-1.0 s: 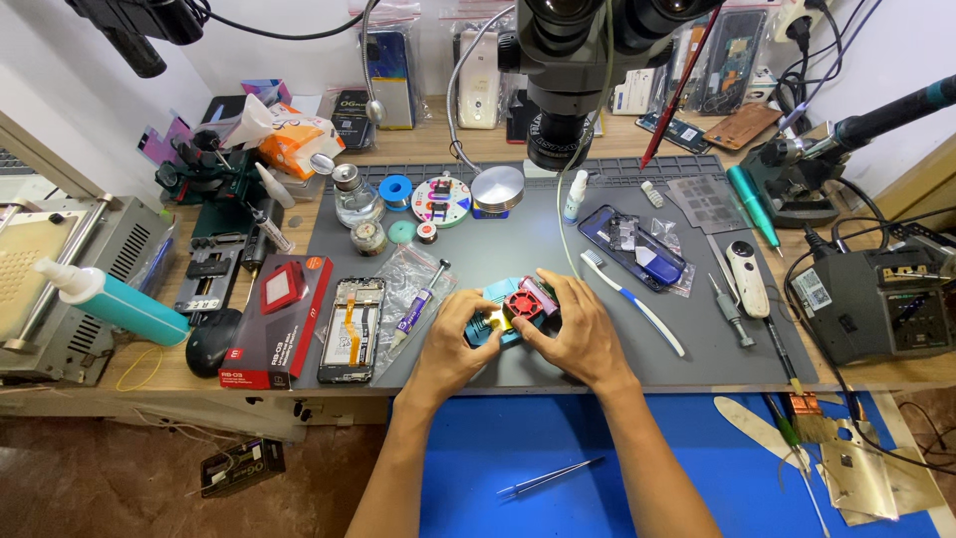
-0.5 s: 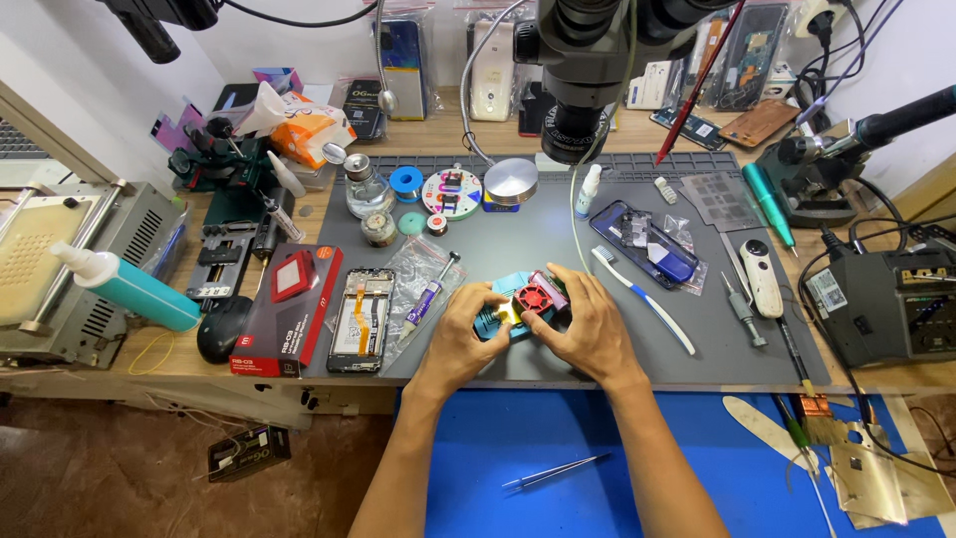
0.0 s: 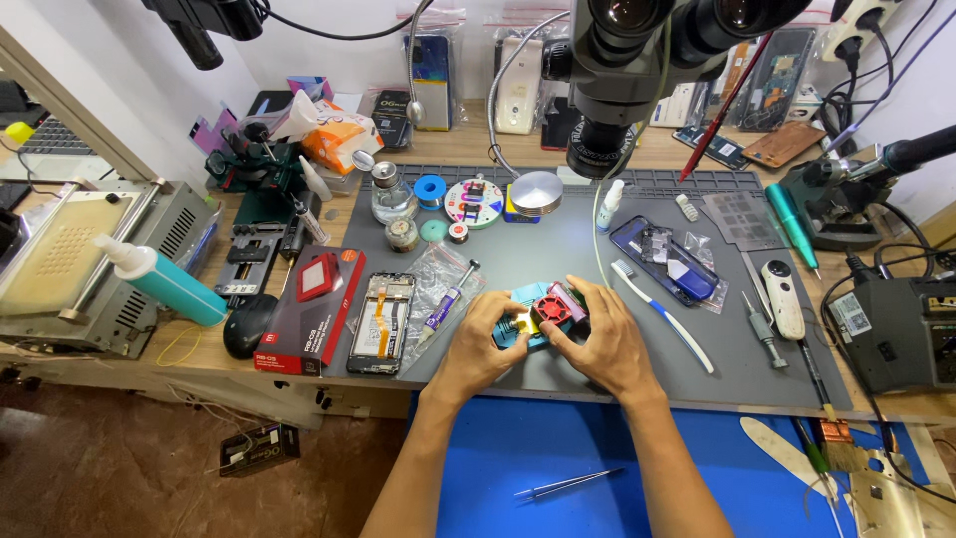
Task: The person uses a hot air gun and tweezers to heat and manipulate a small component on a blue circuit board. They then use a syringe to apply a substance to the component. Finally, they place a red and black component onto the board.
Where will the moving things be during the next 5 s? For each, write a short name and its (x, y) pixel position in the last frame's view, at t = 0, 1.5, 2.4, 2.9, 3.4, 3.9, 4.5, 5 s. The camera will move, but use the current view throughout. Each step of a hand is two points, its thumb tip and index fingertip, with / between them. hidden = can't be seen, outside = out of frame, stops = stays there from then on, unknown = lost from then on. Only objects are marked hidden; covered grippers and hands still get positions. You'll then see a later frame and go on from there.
left hand: (529, 338)/(527, 313) (521, 328)/(524, 313) (517, 325)/(521, 312) (518, 325)/(521, 310) (513, 321)/(520, 310) (530, 333)/(525, 310) stops

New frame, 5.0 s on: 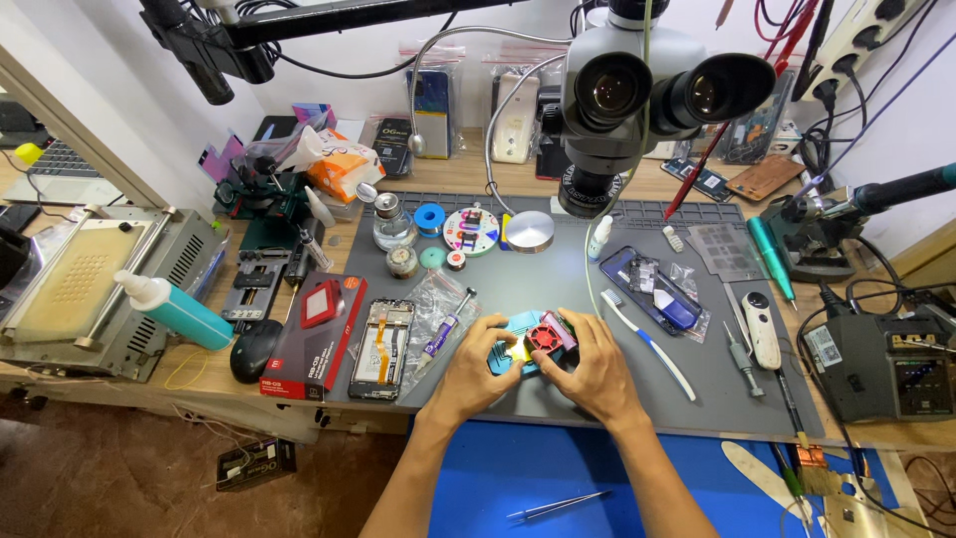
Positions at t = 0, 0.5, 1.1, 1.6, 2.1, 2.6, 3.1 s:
right hand: (534, 355)/(559, 312) (535, 355)/(560, 311) (689, 233)/(735, 199) (549, 339)/(567, 309) (527, 352)/(562, 315) stops

